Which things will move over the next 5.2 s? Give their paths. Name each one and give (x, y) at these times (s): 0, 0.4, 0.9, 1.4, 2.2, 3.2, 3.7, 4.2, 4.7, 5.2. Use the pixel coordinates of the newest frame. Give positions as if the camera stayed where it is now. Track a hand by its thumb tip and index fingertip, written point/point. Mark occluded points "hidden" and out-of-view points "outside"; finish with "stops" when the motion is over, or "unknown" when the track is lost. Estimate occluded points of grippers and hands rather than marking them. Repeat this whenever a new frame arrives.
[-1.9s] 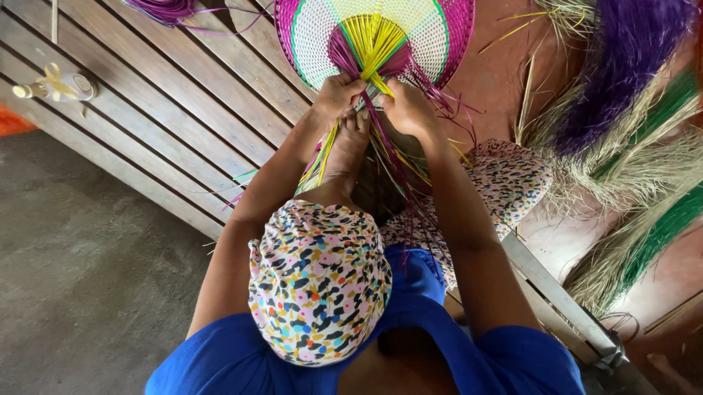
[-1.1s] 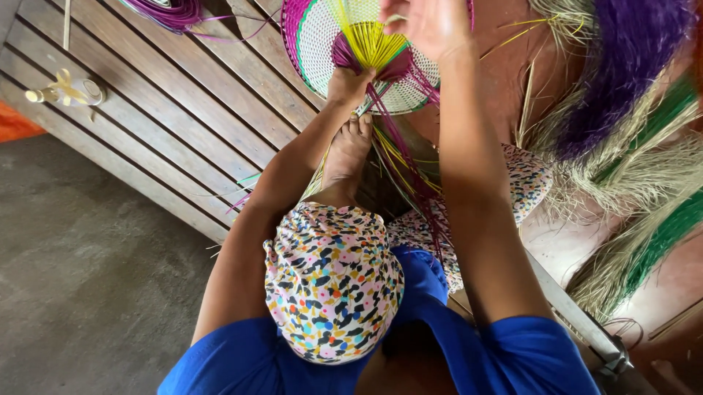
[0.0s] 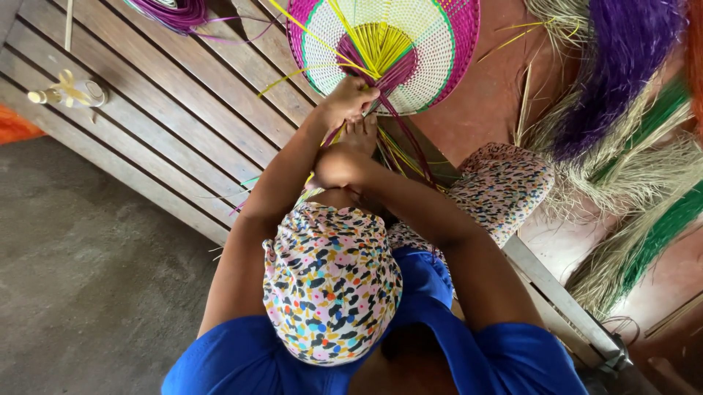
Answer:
round woven straw fan with loose colored strands: (380, 42) (376, 38) (378, 33) (377, 29) (374, 28) (366, 19) stops
left hand: (378, 94)/(371, 101) (373, 84)/(368, 95) (371, 83)/(366, 97) (370, 81)/(367, 90) (354, 90)/(354, 92) (349, 73)/(351, 77) (342, 63)/(332, 78) (186, 121)/(170, 119) (351, 55)/(354, 66) (376, 114)/(384, 129)
right hand: (323, 176)/(331, 178) (270, 92)/(293, 60) (386, 76)/(389, 110) (390, 95)/(392, 113) (365, 74)/(369, 86) (358, 61)/(371, 85) (367, 61)/(364, 66) (363, 59)/(357, 61) (365, 60)/(372, 80) (353, 64)/(359, 87)

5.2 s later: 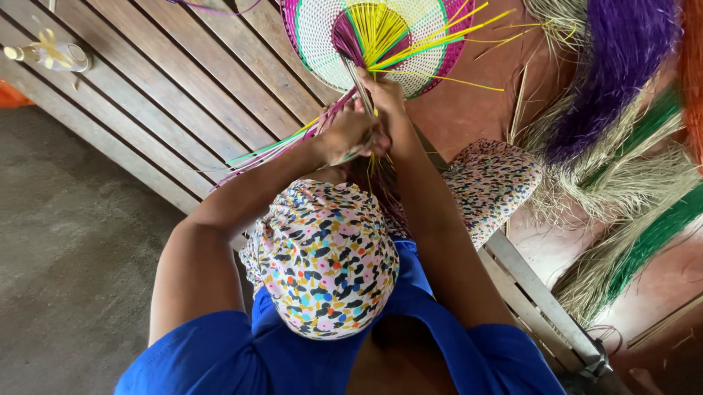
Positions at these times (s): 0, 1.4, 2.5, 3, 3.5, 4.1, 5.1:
left hand: (376, 120)/(383, 135) (390, 80)/(385, 63) (338, 85)/(339, 102) (361, 98)/(360, 99) (367, 83)/(357, 91) (366, 84)/(353, 99) (370, 78)/(369, 92)
right hand: (356, 69)/(361, 92) (363, 89)/(370, 94) (366, 87)/(366, 93) (369, 99)/(369, 112) (447, 234)/(454, 245) (368, 102)/(377, 96) (377, 79)/(376, 98)

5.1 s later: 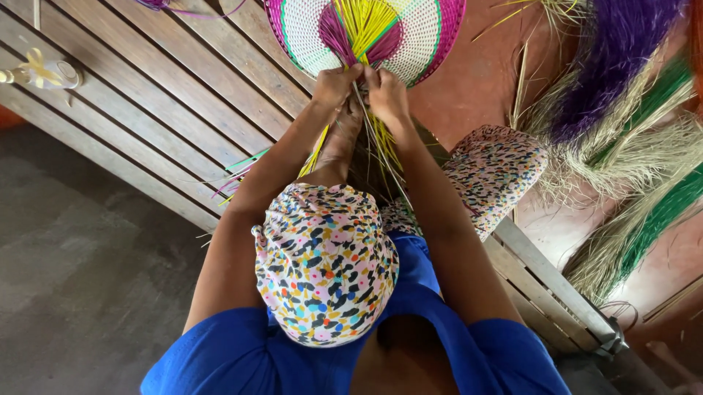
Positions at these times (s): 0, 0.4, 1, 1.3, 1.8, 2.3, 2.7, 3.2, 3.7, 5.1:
left hand: (362, 66)/(361, 81) (366, 74)/(363, 81) (354, 69)/(350, 77) (354, 73)/(350, 79) (355, 76)/(348, 82) (359, 75)/(352, 88) (370, 73)/(356, 87) (372, 76)/(360, 87) (361, 67)/(364, 92) (360, 72)/(350, 82)
right hand: (368, 66)/(370, 86) (370, 109)/(374, 126) (357, 74)/(353, 69) (365, 66)/(367, 70) outside (367, 63)/(382, 57) (365, 60)/(378, 48) (369, 58)/(376, 53) (309, 129)/(301, 122) (382, 154)/(374, 141)

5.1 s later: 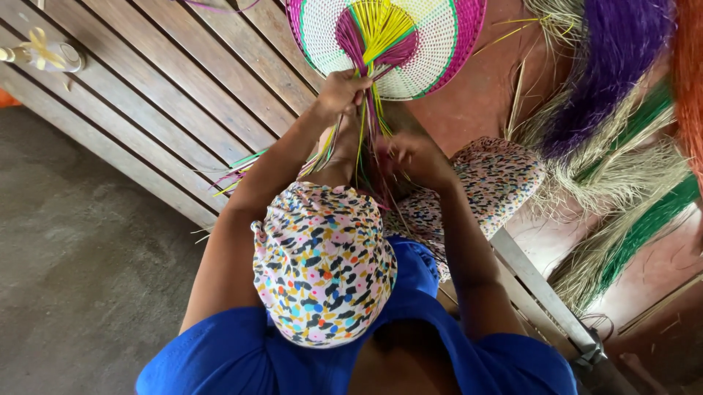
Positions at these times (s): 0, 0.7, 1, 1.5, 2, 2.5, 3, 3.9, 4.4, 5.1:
left hand: (372, 80)/(362, 89) (364, 67)/(359, 96) (362, 63)/(355, 103) (366, 83)/(358, 91) (364, 84)/(352, 97) (362, 84)/(355, 91) (369, 82)/(360, 91) (356, 77)/(363, 95) (347, 57)/(345, 71) (337, 57)/(344, 68)
right hand: (389, 163)/(382, 149) (366, 86)/(363, 96) (365, 87)/(359, 97) (371, 127)/(364, 124) (383, 90)/(384, 94) (378, 95)/(382, 92) (386, 91)/(389, 89) (360, 96)/(360, 101) (377, 151)/(380, 154) (359, 116)/(357, 128)

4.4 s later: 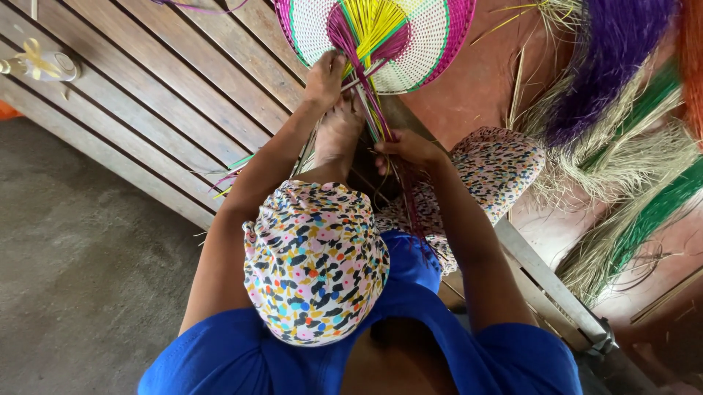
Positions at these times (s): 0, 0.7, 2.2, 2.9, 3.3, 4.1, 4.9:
left hand: (342, 55)/(341, 69) (332, 55)/(339, 66) (328, 112)/(333, 124) (347, 58)/(343, 68) (349, 62)/(341, 72) (356, 90)/(354, 93) (363, 75)/(356, 82)
right hand: (375, 148)/(379, 151) (356, 114)/(354, 126) (356, 85)/(358, 91) (371, 101)/(371, 111) (362, 97)/(360, 99) (358, 77)/(360, 85) (363, 69)/(354, 88)

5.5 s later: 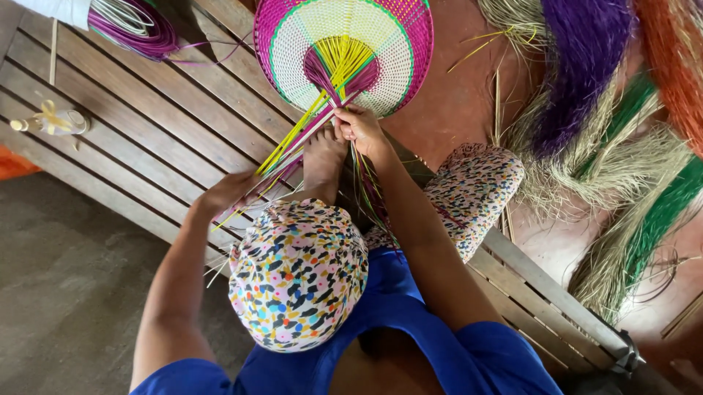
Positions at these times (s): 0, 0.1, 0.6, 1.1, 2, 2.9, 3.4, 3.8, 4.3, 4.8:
round woven straw fan with loose colored strands: (344, 53) (342, 52) (341, 53) (343, 53) (338, 49) (333, 36) (335, 38) (337, 43) (340, 47) (344, 47)
left hand: (260, 177)/(258, 189) (239, 193)/(233, 197) (317, 111)/(319, 103) (321, 116)/(316, 116) (318, 95)/(322, 99) (313, 95)/(308, 86) (331, 125)/(314, 117) (329, 117)/(335, 122) (286, 108)/(294, 121) (305, 108)/(294, 84)
right hand: (333, 107)/(336, 110) (330, 108)/(335, 111) (332, 112)/(336, 115) (331, 113)/(338, 119) (325, 99)/(332, 112) (324, 96)/(318, 97) (318, 88)/(326, 103) (319, 96)/(327, 104) (328, 100)/(328, 104) (328, 96)/(333, 107)

